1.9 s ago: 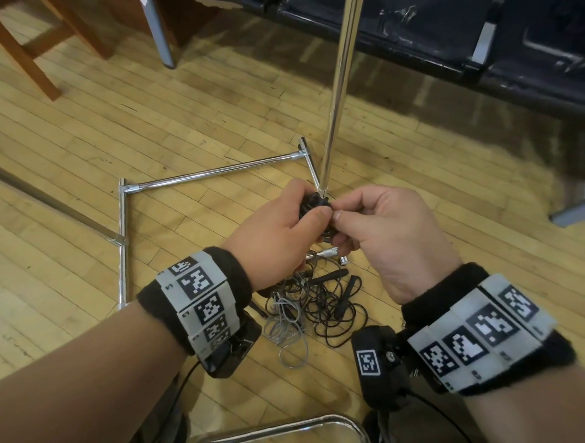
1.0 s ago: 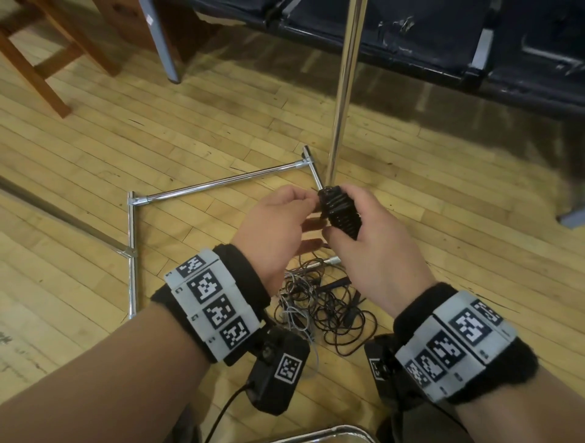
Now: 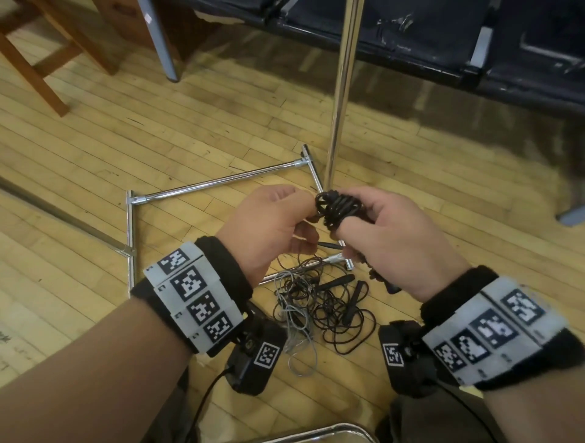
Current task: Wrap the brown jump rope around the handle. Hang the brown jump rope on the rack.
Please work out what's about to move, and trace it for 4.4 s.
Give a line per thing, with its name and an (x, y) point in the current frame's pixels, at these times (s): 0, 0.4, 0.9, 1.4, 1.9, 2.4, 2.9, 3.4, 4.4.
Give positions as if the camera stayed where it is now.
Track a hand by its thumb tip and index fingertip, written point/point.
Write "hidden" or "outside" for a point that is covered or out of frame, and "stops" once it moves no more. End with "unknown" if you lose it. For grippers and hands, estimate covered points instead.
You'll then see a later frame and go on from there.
wrapped dark brown jump rope: (340, 209) (339, 228) (356, 219) (344, 219) (306, 248) (311, 238) hidden hidden hidden
left hand: (315, 208)/(320, 215) (322, 228)/(321, 256) (338, 228)/(316, 260) (300, 198)/(303, 225) (317, 194)/(306, 220) (321, 203)/(327, 196) unknown
right hand: (337, 225)/(329, 191) (325, 251)/(331, 208) (339, 240)/(347, 230) (321, 244)/(331, 217) (323, 226)/(310, 224) (331, 198)/(325, 211) unknown

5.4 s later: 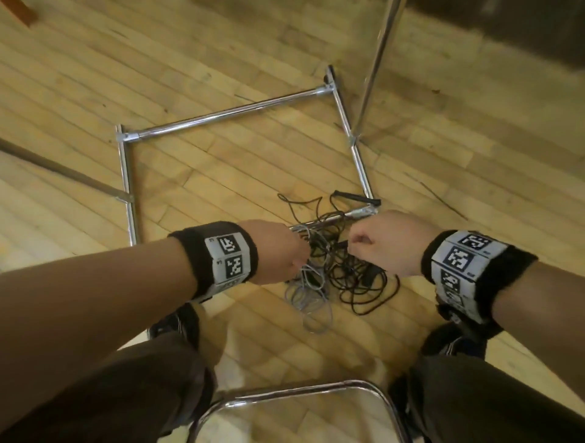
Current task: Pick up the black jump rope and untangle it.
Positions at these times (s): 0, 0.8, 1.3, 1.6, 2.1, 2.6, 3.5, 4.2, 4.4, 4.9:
dark jump rope with black handles: (335, 233) (343, 225) (330, 220) (335, 215) (356, 296) (305, 137) (305, 114) (225, 97) (250, 129) (235, 45)
left hand: (296, 261)/(294, 264) (308, 250)/(309, 253) (319, 206)/(318, 214) (323, 176)/(318, 217) (403, 282)/(419, 298) (327, 159)/(344, 117) (372, 87)/(348, 143) (237, 103)/(238, 150) (296, 96)/(295, 168) outside/(265, 27)
right hand: (346, 242)/(352, 250) (372, 224)/(366, 216) (324, 204)/(331, 211) (338, 201)/(339, 214) (482, 252)/(461, 208) (344, 157)/(335, 184) (363, 156)/(367, 194) (377, 151)/(378, 196) (349, 175)/(357, 211) (347, 188)/(354, 212)

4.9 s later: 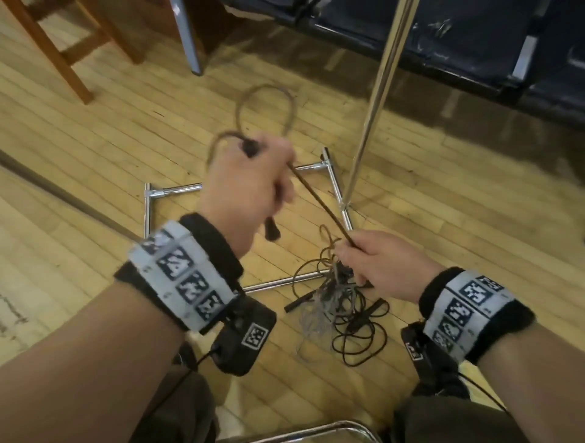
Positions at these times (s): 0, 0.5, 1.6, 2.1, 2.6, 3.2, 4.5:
dark jump rope with black handles: (270, 160) (250, 204) (253, 200) (307, 227) (266, 192) (308, 208) (307, 226)
left hand: (285, 145)/(291, 161) (278, 180)/(263, 141) (249, 138)/(243, 130) (339, 228)/(319, 246) (270, 158)/(269, 149) (315, 169)/(310, 194) (339, 225)/(316, 245)
right hand: (336, 247)/(341, 264) (352, 228)/(355, 259) (359, 263)/(367, 285) (341, 239)/(347, 258) (358, 260)/(362, 281) (343, 236)/(348, 259) (349, 239)/(343, 250)

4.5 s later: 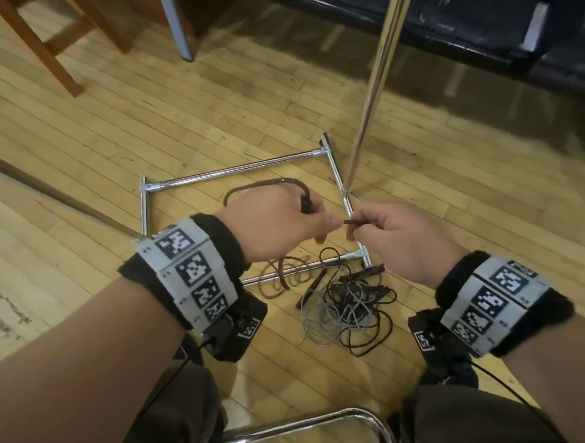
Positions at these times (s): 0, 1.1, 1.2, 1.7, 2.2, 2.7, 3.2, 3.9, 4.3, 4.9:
dark jump rope with black handles: (307, 215) (299, 199) (278, 176) (308, 224) (294, 195) (301, 209) (276, 189) (314, 216) (306, 207) (280, 196)
left hand: (341, 212)/(317, 235) (324, 151)/(310, 183) (257, 90)/(259, 126) (334, 232)/(338, 224) (315, 146)/(304, 171) (308, 213)/(330, 196) (283, 123)/(283, 142) (338, 211)/(324, 227) (329, 193)/(314, 212) (285, 163)/(290, 171)
right hand: (352, 227)/(346, 240) (351, 223)/(353, 239) (356, 227)/(358, 244) (338, 231)/(342, 247) (342, 228)/(349, 244) (337, 231)/(342, 249) (347, 234)/(353, 254) (335, 227)/(338, 245) (338, 226)/(342, 242) (347, 237)/(354, 254)

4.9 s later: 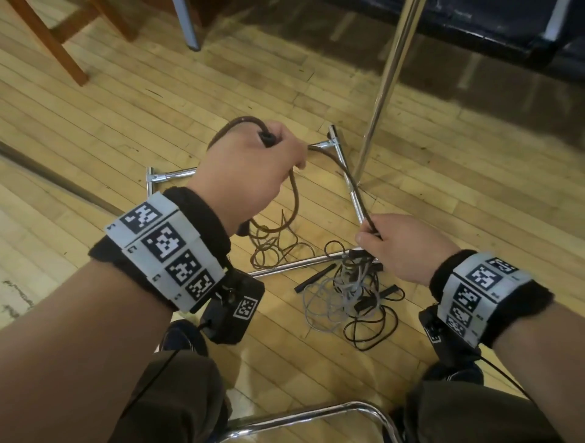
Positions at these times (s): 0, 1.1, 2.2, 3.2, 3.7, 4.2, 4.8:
dark jump rope with black handles: (291, 187) (312, 215) (330, 222) (338, 229) (328, 248) (328, 244) (327, 241)
left hand: (297, 153)/(303, 161) (313, 199)/(298, 220) (350, 254)/(360, 208) (341, 254)/(351, 202) (329, 262)/(328, 255) (323, 254)/(326, 250) (326, 258)/(315, 270)
right hand: (357, 231)/(364, 248) (343, 251)/(353, 258) (335, 222)/(332, 211) (349, 225)/(346, 233) (351, 251)/(344, 256) (355, 237)/(346, 241) (361, 252)/(342, 238)

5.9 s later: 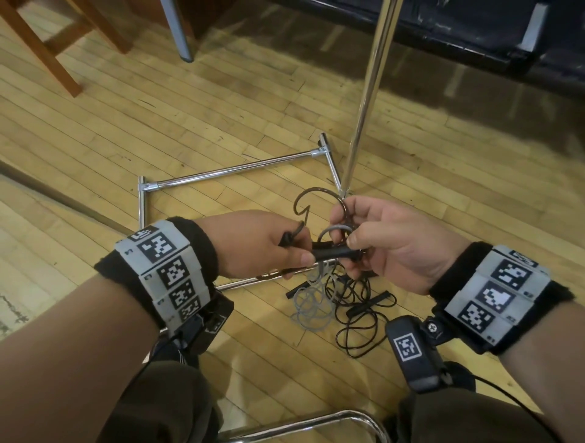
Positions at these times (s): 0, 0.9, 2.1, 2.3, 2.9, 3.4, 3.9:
dark jump rope with black handles: (309, 236) (320, 218) (332, 216) (331, 202) (328, 211) (329, 202) (323, 207)
gray jump rope: (314, 297) (313, 316) (321, 303) (319, 294) (318, 301) (320, 303) (318, 299)
left hand: (313, 254)/(301, 265) (343, 223)/(345, 216) (335, 221)/(328, 208) (325, 208)/(317, 198) (326, 221)/(323, 206) (329, 193)/(319, 199) (318, 215)/(313, 208)
right hand: (345, 245)/(331, 222) (326, 267)/(318, 234) (352, 232)/(349, 206) (352, 246)/(345, 220) (359, 233)/(345, 209) (346, 239)/(335, 212) (347, 244)/(340, 239)

